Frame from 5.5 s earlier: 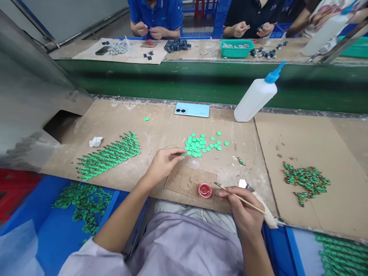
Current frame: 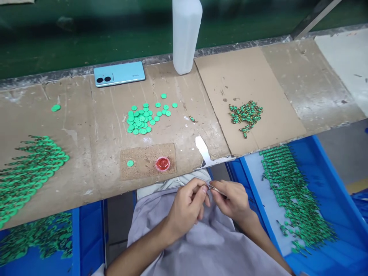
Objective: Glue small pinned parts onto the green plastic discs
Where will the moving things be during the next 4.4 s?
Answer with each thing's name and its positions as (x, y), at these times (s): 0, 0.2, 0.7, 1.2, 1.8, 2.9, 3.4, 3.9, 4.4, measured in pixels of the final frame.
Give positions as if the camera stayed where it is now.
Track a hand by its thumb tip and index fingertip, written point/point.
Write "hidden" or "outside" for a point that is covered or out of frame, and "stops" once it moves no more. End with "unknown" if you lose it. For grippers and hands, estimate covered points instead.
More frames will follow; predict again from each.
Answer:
knife with pale wrapped handle: (217, 190) (216, 186) (224, 192) (220, 181) (214, 190) (226, 187) (210, 185) (212, 187) (222, 186)
left hand: (208, 185)/(208, 195) (206, 183)/(204, 193) (210, 191)/(211, 198) (207, 195)/(206, 214) (206, 189)/(206, 200) (207, 181)/(210, 183) (206, 182)/(203, 179) (206, 183)/(200, 178) (204, 183)/(200, 177)
right hand: (214, 188)/(209, 186) (210, 185)/(206, 183) (220, 189)/(213, 186) (217, 180)/(212, 179) (211, 186)/(206, 183) (220, 184)/(216, 178) (210, 187)/(205, 184) (213, 183)/(208, 181) (212, 182)/(207, 181)

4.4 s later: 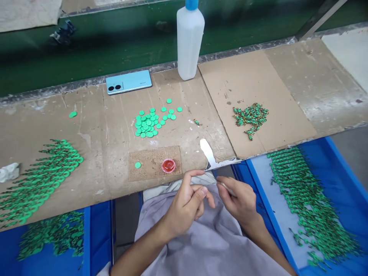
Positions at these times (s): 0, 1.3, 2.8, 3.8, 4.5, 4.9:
knife with pale wrapped handle: (227, 188) (221, 183) (215, 190) (223, 186) (226, 182) (216, 188)
left hand: (208, 184)/(204, 178) (205, 183)/(205, 182) (206, 188)/(216, 185) (211, 189)/(213, 194) (205, 188)/(211, 200) (204, 186)/(208, 198)

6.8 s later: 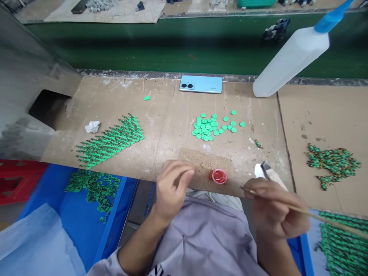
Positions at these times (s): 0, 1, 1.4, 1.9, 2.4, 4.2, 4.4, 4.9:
thin wooden glue brush: (304, 212) (244, 171) (239, 169) (255, 171) (260, 201) (283, 191) (253, 178) (242, 173)
green plastic disc: hidden hidden (201, 179) (204, 180) (209, 186) (209, 191) stops
left hand: (189, 169)/(195, 169) (200, 175)/(201, 174) (207, 181)/(201, 178) (211, 184)/(208, 176) (214, 193)/(212, 182) (211, 199)/(213, 191) (210, 198)/(215, 190) (211, 198)/(215, 188)
right hand: (280, 203)/(261, 192) (227, 169)/(224, 176) (224, 168)/(222, 177) (237, 170)/(231, 173) (237, 196)/(228, 193) (245, 186)/(241, 184) (233, 174)/(229, 176) (226, 170)/(223, 176)

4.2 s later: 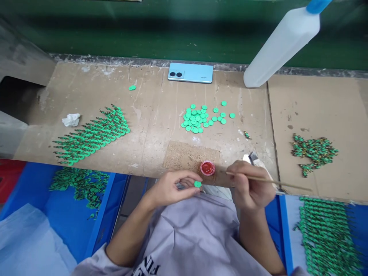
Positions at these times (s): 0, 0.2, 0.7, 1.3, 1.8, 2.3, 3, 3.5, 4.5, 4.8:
thin wooden glue brush: (266, 181) (239, 170) (228, 165) (237, 176) (236, 175) (246, 200) (234, 198) (228, 210) (315, 180) (311, 153)
left hand: (199, 191)/(202, 184) (198, 191)/(203, 182) (199, 190)/(204, 180) (200, 187)/(203, 178) (200, 185)/(205, 175) (200, 186)/(204, 176) (199, 187)/(204, 178) (197, 187)/(204, 180) (195, 184)/(201, 178) (194, 183)/(200, 177)
right hand: (231, 178)/(227, 176) (220, 166)/(216, 169) (214, 162)/(210, 168) (219, 171)/(214, 173) (219, 171)/(213, 173) (225, 191)/(214, 192) (212, 189)/(206, 194) (207, 196)/(203, 201) (307, 153)/(294, 153) (294, 147)/(292, 144)

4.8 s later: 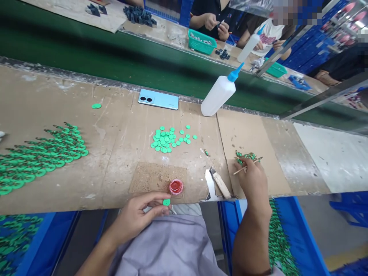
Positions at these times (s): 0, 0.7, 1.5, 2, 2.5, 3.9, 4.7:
thin wooden glue brush: (248, 166) (248, 164) (191, 209) (191, 216) (195, 221) (201, 222) (200, 220)
green plastic disc: (166, 202) (166, 202) (168, 208) (166, 231) (172, 242) (178, 240) (177, 240)
small green and brown pinned part: hidden hidden (173, 208) (170, 226) (176, 234) (181, 234) (180, 234)
left hand: (165, 207)/(170, 199) (165, 207)/(169, 198) (171, 215)/(171, 206) (172, 240)/(167, 231) (178, 255)/(174, 243) (180, 236)/(171, 244) (176, 238)/(165, 246)
right hand: (238, 162)/(237, 159) (236, 162)/(236, 160) (177, 209)/(172, 211) (179, 222)/(172, 230) (182, 230)/(177, 239) (188, 233)/(183, 240) (187, 235)/(181, 239)

